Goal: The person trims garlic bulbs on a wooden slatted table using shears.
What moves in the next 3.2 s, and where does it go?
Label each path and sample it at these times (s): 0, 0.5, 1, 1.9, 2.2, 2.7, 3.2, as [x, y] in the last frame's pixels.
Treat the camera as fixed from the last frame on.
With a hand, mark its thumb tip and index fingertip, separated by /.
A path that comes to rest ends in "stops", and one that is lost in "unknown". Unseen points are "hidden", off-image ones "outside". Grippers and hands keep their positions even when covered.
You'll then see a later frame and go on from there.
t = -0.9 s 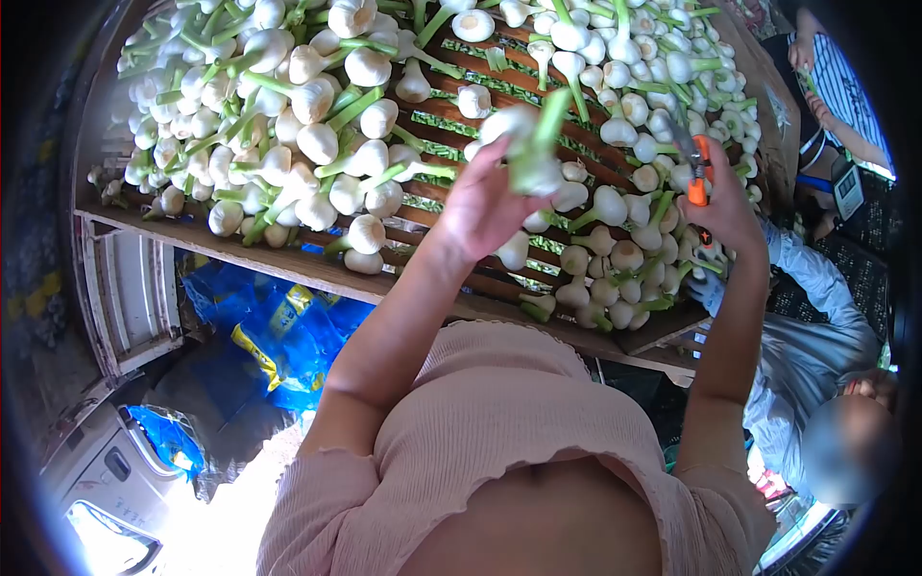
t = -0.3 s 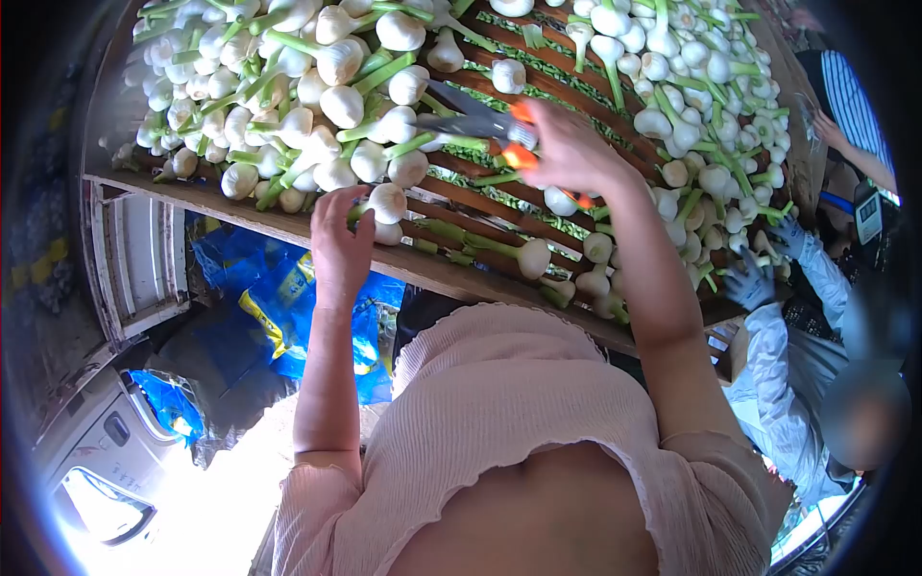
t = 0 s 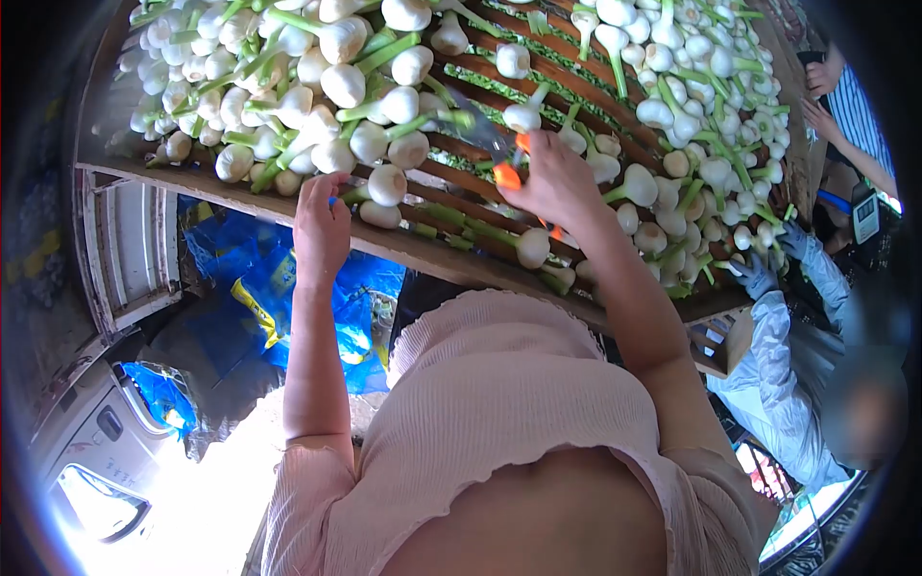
orange-handled shears: [500, 151] [637, 176] [557, 175] [699, 142] [595, 170] [499, 45] [606, 145]
garlic bulb with green stalk: [386, 184] [386, 184] [386, 184] [541, 155] [517, 138] [570, 190] hidden
garlic bulb with green stalk: [532, 248] [538, 189] [481, 174] hidden hidden hidden hidden
garlic bulb with short stalk: [513, 60] [513, 60] [513, 60] [513, 60] [513, 60] [529, 94] [543, 130]
left hand: [340, 203]/[346, 178] [531, 254]/[546, 232] [462, 155]/[465, 163] [519, 133]/[554, 148] [489, 121]/[529, 132] [548, 173]/[524, 148] [558, 146]/[551, 134]
right hand: [508, 181]/[534, 141] [610, 211]/[646, 163] [548, 210]/[556, 191] [691, 179]/[698, 136] [598, 205]/[616, 158] [509, 76]/[532, 42] [618, 187]/[629, 130]

